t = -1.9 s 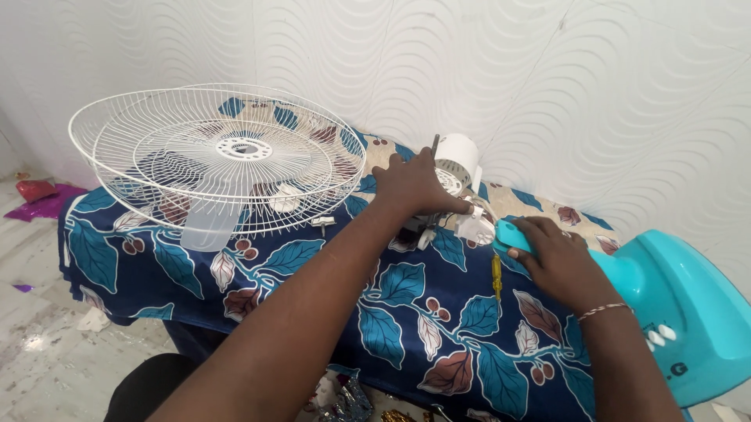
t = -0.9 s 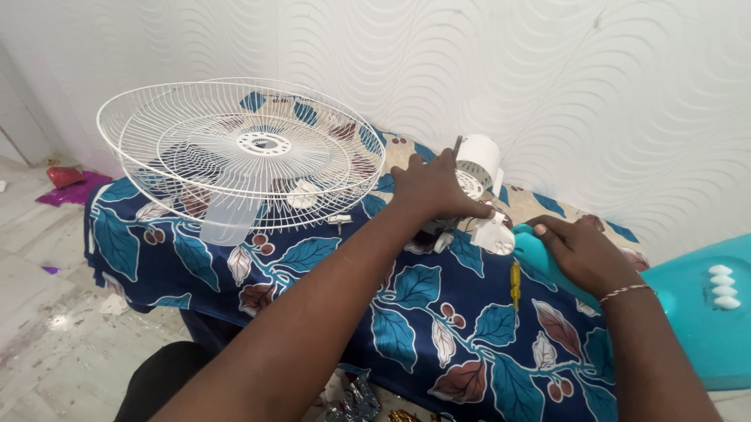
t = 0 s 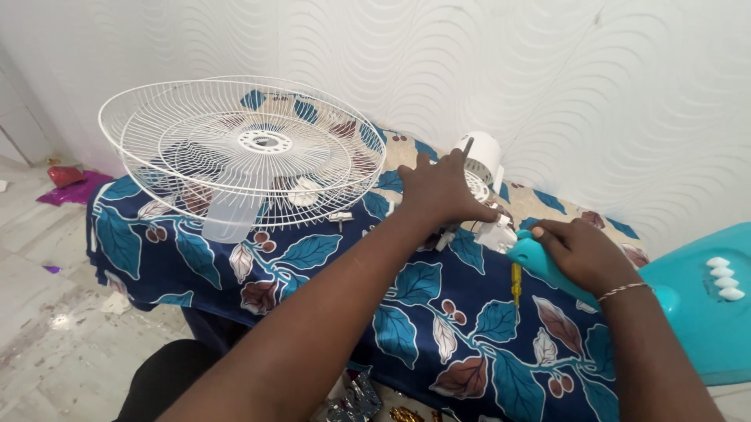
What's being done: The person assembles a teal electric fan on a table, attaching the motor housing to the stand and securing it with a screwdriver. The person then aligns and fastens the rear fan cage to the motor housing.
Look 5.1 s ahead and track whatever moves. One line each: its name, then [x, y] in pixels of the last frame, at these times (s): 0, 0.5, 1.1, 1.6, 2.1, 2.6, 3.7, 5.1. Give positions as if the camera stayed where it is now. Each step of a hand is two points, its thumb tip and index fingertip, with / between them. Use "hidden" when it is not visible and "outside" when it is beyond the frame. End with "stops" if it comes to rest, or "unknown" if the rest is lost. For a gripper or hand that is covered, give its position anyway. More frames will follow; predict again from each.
teal fan stand with base: [669, 299] [677, 304] [674, 300] [676, 289] [683, 293] [687, 295] [692, 307] [682, 344]
fan motor with white faceplate and shaft: [472, 195] [476, 194] [475, 195] [476, 193] [474, 193] [477, 194] [478, 196] [431, 258]
left hand: [499, 226]/[454, 160] [500, 223]/[456, 159] [500, 221]/[455, 162] [497, 221]/[455, 162] [495, 220]/[452, 163] [501, 224]/[455, 161] [493, 232]/[456, 163] [420, 305]/[425, 262]
right hand: [536, 230]/[533, 226] [540, 223]/[540, 226] [523, 264]/[549, 231] [523, 263]/[538, 232] [522, 263]/[536, 231] [521, 271]/[533, 236] [515, 278]/[534, 244] [519, 292]/[519, 269]

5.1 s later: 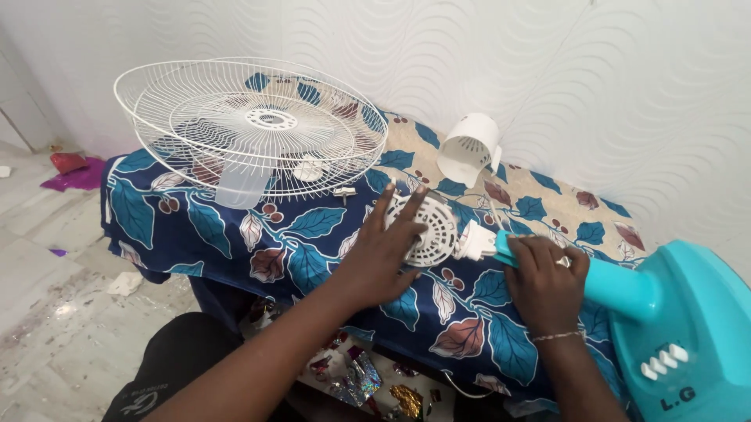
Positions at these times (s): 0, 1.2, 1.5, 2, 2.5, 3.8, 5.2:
teal fan stand with base: [657, 302] [663, 299] [660, 300] [654, 296] [656, 298] [637, 268] [628, 266]
fan motor with white faceplate and shaft: [427, 231] [426, 245] [422, 247] [423, 250] [426, 250] [429, 247] [432, 251]
left hand: [417, 275]/[422, 234] [463, 262]/[459, 227] [459, 266]/[463, 217] [461, 266]/[463, 218] [463, 264]/[464, 216] [467, 255]/[465, 209] [469, 260]/[469, 206]
right hand: [510, 263]/[510, 241] [506, 263]/[512, 243] [511, 257]/[516, 236] [503, 257]/[510, 233] [578, 251]/[563, 251] [545, 233]/[540, 234] [524, 230]/[506, 229]

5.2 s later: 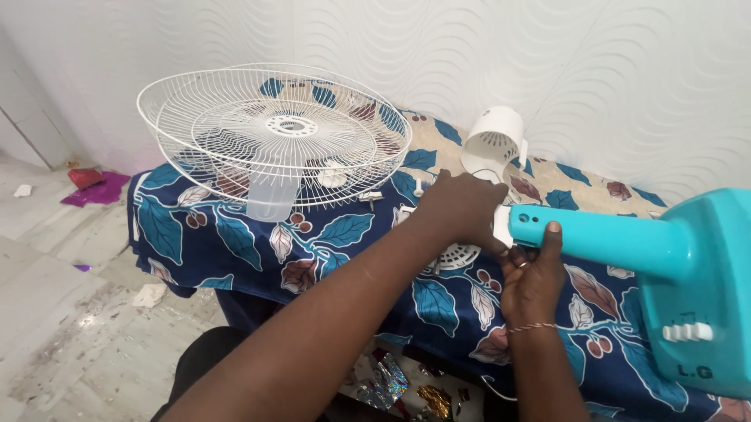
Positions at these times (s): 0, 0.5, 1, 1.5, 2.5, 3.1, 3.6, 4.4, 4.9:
teal fan stand with base: [675, 258] [684, 260] [680, 257] [677, 255] [674, 251] [684, 257] [687, 257] [694, 249] [694, 248]
fan motor with white faceplate and shaft: [455, 249] [447, 231] [441, 229] [441, 229] [452, 220] [479, 198] [478, 182] stops
left hand: [499, 258]/[495, 200] [441, 190]/[441, 180] [369, 220]/[386, 200] [427, 218]/[442, 169] [422, 235]/[420, 225] [441, 207]/[430, 203] [425, 212]/[425, 192] [467, 160]/[468, 157] [566, 168]/[576, 152]
right hand: [557, 224]/[534, 222] [558, 224]/[535, 224] [556, 223]/[533, 223] [552, 223]/[529, 226] [557, 211]/[532, 220] [576, 206]/[554, 211] [577, 205]/[555, 212] [572, 202]/[554, 206] [572, 202]/[552, 205]

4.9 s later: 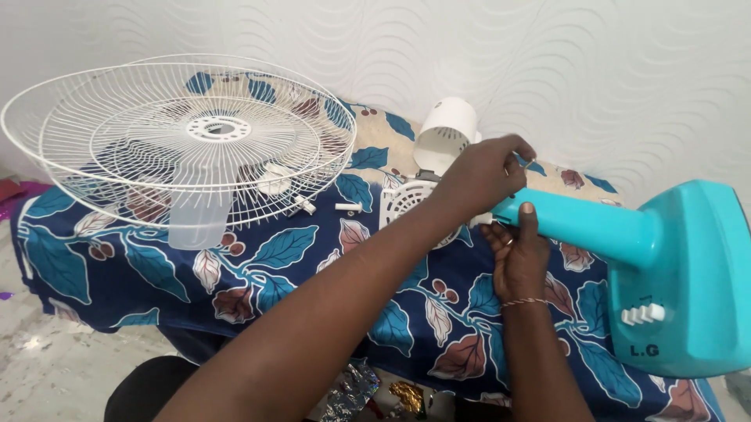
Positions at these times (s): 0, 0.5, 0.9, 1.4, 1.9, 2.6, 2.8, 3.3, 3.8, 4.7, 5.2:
teal fan stand with base: [648, 249] [652, 243] [651, 244] [649, 243] [650, 248] [645, 250] [645, 247] [648, 251] [647, 248] [634, 243] [636, 224]
fan motor with white faceplate and shaft: [413, 206] [413, 206] [413, 206] [413, 206] [423, 223] [422, 214] [421, 211] [431, 210] [440, 205] [453, 164] [454, 164]
small metal screw: [516, 158] [509, 182] hidden hidden hidden hidden hidden hidden hidden hidden hidden
left hand: [521, 170]/[531, 152] [505, 186]/[507, 174] [503, 190]/[503, 187] [501, 199]/[504, 194] [505, 223]/[493, 210] [500, 221]/[500, 196] [497, 221]/[500, 193] [448, 274]/[467, 222] [432, 205]/[449, 180] [465, 138]/[458, 135] [462, 134]/[453, 132]
right hand: [529, 204]/[510, 205] [530, 204]/[510, 207] [530, 201]/[510, 204] [539, 203]/[516, 199] [545, 215]/[506, 202] [535, 204]/[511, 207] [533, 201]/[508, 206] [526, 200]/[509, 205] [525, 197]/[508, 205] [526, 187]/[524, 186] [530, 174]/[513, 183]

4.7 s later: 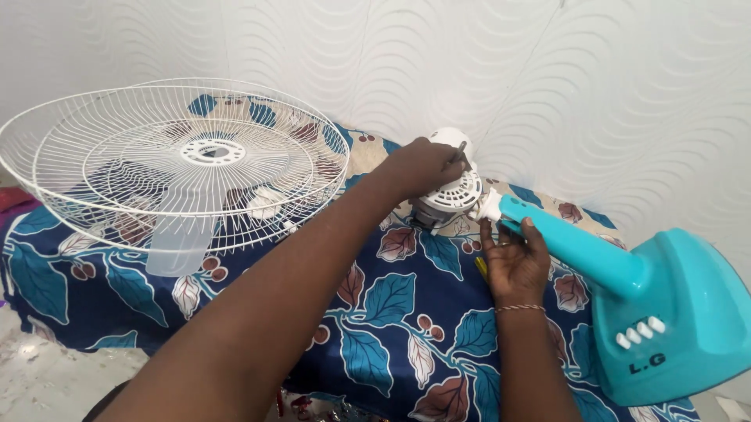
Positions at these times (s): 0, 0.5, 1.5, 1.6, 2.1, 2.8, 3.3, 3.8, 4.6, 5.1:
teal fan stand with base: [640, 286] [642, 264] [628, 243] [627, 241] [627, 237] [617, 239] [626, 239] stops
fan motor with white faceplate and shaft: [451, 193] [453, 193] [460, 200] [461, 202] [461, 192] [461, 188] [466, 187] [464, 187] [466, 187] [472, 174]
left hand: [463, 168]/[458, 163] [461, 163]/[452, 161] [476, 172]/[459, 166] [478, 178]/[462, 163] [478, 160]/[458, 157] [483, 159]/[463, 155] [482, 156]/[465, 153] [482, 154]/[466, 152] [479, 157]/[466, 143] [477, 151]/[459, 116]
right hand: [527, 219]/[524, 217] [531, 205]/[514, 213] [525, 203]/[500, 225] [526, 202]/[502, 224] [532, 205]/[504, 223] [540, 215]/[510, 230] [369, 249]/[366, 236] [368, 236]/[365, 216] [483, 208]/[496, 188] [510, 208]/[520, 192]

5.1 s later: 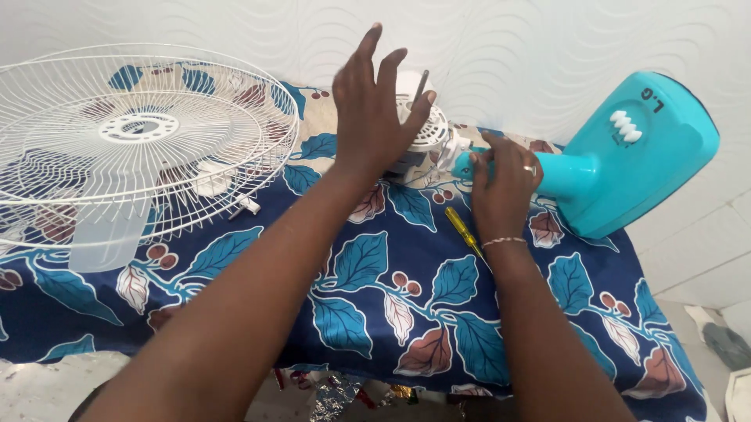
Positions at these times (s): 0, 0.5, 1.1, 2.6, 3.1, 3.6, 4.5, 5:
fan motor with white faceplate and shaft: [420, 131] [420, 131] [408, 113] [404, 115] stops
small metal screw: hidden hidden hidden [451, 195] [457, 186] [463, 177] stops
left hand: [429, 98]/[404, 59] [484, 165]/[490, 135] [457, 155]/[474, 148] [460, 153]/[473, 147] [462, 165]/[471, 150] [464, 163]/[469, 149] [458, 167]/[467, 156] [458, 173]/[469, 157]
right hand: [473, 158]/[482, 139] [488, 167]/[487, 165] [478, 174]/[482, 163] [456, 199]/[457, 190] [464, 180]/[470, 175] [466, 177]/[476, 171] [472, 183]/[477, 173] [463, 187]/[474, 178]

